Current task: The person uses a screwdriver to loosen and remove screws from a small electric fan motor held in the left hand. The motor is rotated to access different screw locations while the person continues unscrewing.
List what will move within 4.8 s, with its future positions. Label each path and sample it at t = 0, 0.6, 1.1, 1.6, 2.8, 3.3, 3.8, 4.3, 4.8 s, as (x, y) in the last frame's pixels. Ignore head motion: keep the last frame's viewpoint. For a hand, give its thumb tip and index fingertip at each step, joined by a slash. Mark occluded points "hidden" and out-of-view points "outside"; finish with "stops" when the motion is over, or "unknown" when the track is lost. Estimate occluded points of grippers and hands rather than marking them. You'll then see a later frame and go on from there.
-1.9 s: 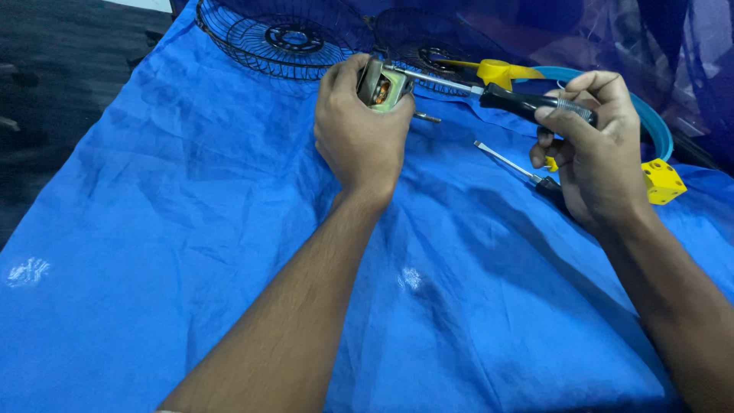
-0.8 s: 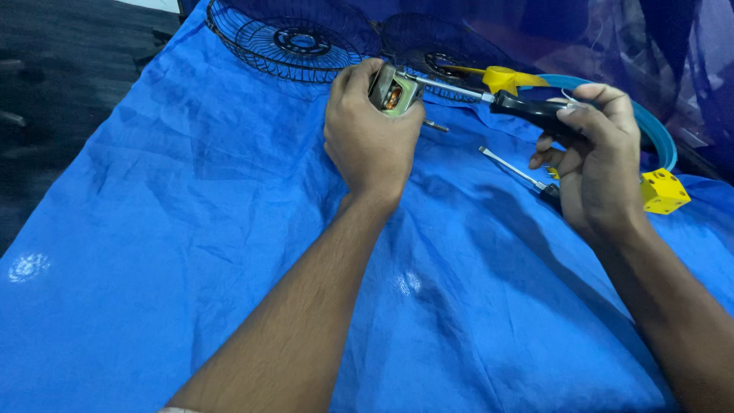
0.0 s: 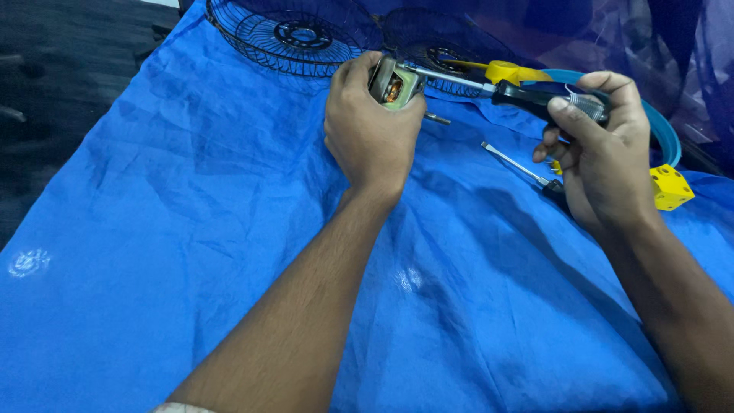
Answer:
right hand: (558, 98)/(580, 80) (577, 111)/(581, 97) (586, 85)/(596, 79) (583, 88)/(565, 105) (574, 90)/(559, 103) (581, 109)/(592, 90) (593, 89)/(589, 95) (579, 102)/(575, 101) (567, 102)/(571, 90)

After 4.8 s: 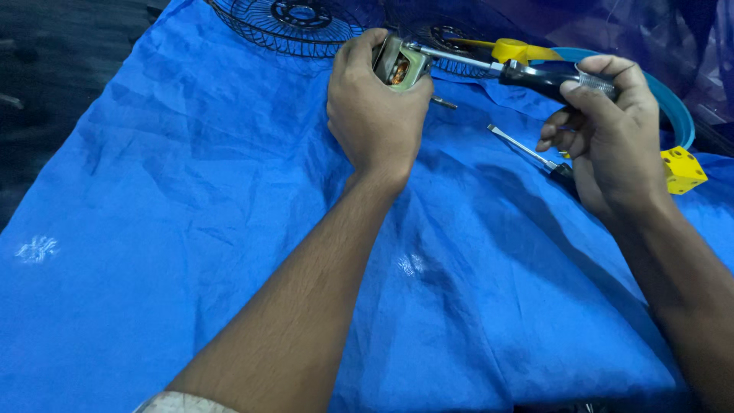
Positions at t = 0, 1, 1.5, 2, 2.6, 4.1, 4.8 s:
right hand: (577, 78)/(582, 65) (593, 80)/(576, 78) (578, 69)/(594, 62) (583, 83)/(577, 75) (594, 56)/(591, 53) (590, 73)/(583, 74) (589, 76)/(597, 56)

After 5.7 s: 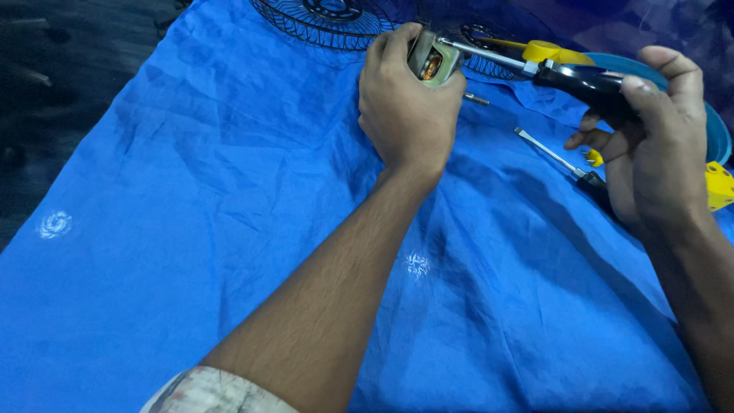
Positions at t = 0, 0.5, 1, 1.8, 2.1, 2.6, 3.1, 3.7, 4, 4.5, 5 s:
left hand: (446, 66)/(415, 28) (446, 71)/(421, 31) (450, 74)/(421, 26) (450, 69)/(424, 28) (449, 66)/(419, 22) (452, 55)/(418, 17) (457, 55)/(424, 18) (449, 69)/(430, 24) (452, 65)/outside (452, 58)/outside (449, 58)/(417, 13)
right hand: (634, 91)/(648, 62) (621, 87)/(649, 67) (637, 70)/(620, 83) (624, 93)/(630, 71) (630, 79)/(622, 78) (611, 95)/(638, 57) (618, 85)/(635, 72) (615, 96)/(621, 81) (602, 98)/(623, 76) (599, 100)/(627, 71) (626, 70)/(627, 73)

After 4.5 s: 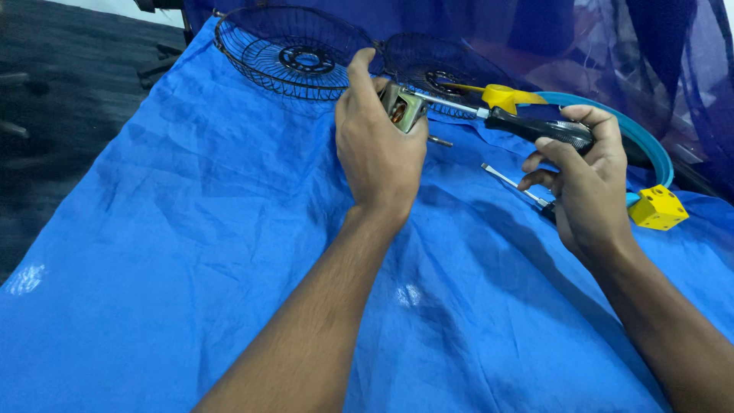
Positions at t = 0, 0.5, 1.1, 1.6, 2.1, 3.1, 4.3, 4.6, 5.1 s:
large black-handled screwdriver: (500, 119) (502, 120) (503, 118) (506, 116) (502, 130) (504, 126) (501, 124) (499, 135) (500, 128)
left hand: (413, 109)/(370, 50) (411, 110)/(378, 76) (412, 119)/(384, 83) (417, 121)/(387, 86) (414, 115)/(389, 90) (415, 118)/(393, 94) (410, 116)/(392, 98) stops
right hand: (544, 140)/(565, 116) (561, 116)/(564, 118) (564, 134)/(584, 114) (569, 117)/(585, 105) (571, 117)/(541, 145) (532, 146)/(551, 112) (541, 146)/(548, 117) (551, 131)/(528, 146) (564, 118)/(529, 141)

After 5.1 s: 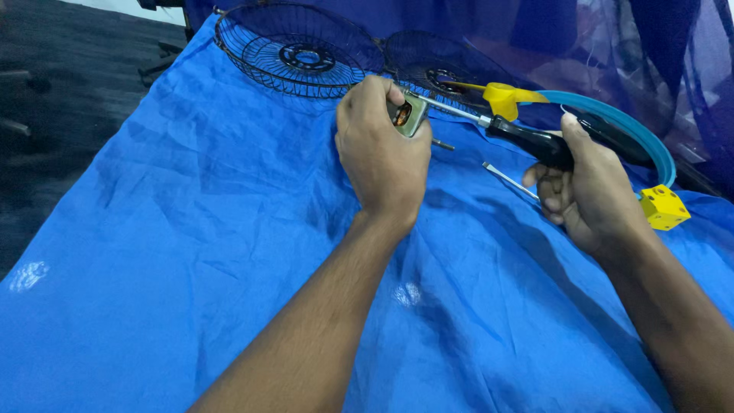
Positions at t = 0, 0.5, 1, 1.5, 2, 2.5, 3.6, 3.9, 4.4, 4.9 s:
small metal fan motor: (407, 117) (413, 122) (414, 123) (413, 123) (414, 121) (415, 122) (416, 121) (418, 122) (418, 120) (411, 133)
left hand: (409, 114)/(394, 100) (417, 121)/(402, 103) (419, 121)/(404, 106) (419, 122)/(403, 107) (416, 122)/(402, 108) (419, 123)/(404, 109) (420, 123)/(404, 110) (423, 124)/(408, 109) (428, 127)/(390, 64) (400, 89)/(398, 89)
right hand: (566, 119)/(531, 142) (562, 130)/(543, 140) (556, 149)/(563, 126) (546, 154)/(548, 134) (554, 138)/(556, 124) (557, 135)/(545, 145) (557, 135)/(544, 139) (549, 140)/(532, 151) (541, 149)/(545, 135) (552, 136)/(554, 144)

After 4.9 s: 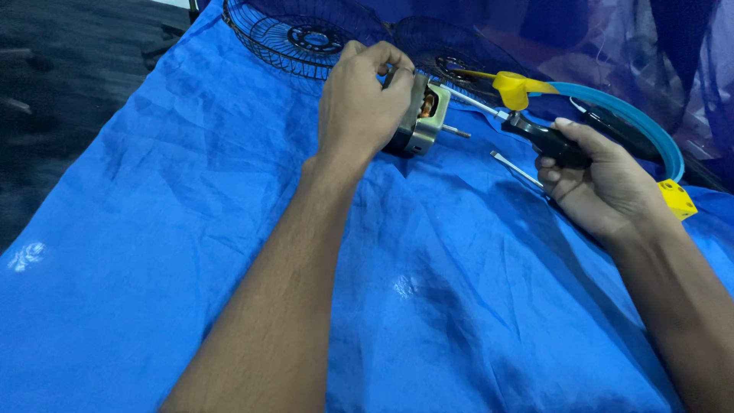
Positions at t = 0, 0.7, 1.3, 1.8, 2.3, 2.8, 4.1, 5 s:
large black-handled screwdriver: (520, 123) (518, 120) (518, 126) (525, 108) (531, 105) (521, 126) (530, 104) (520, 102)
left hand: (407, 69)/(405, 69) (401, 73)/(405, 73) (400, 70)/(404, 75) (402, 78)/(404, 80) (404, 84)/(407, 83) (407, 78)/(411, 76) (409, 85)/(411, 83) (400, 80)/(403, 78)
right hand: (561, 121)/(563, 130) (568, 134)/(563, 128) (586, 105)/(541, 124) (605, 102)/(588, 117) (613, 108)/(600, 117) (602, 112)/(583, 118) (619, 93)/(605, 98) (610, 101)/(592, 106)

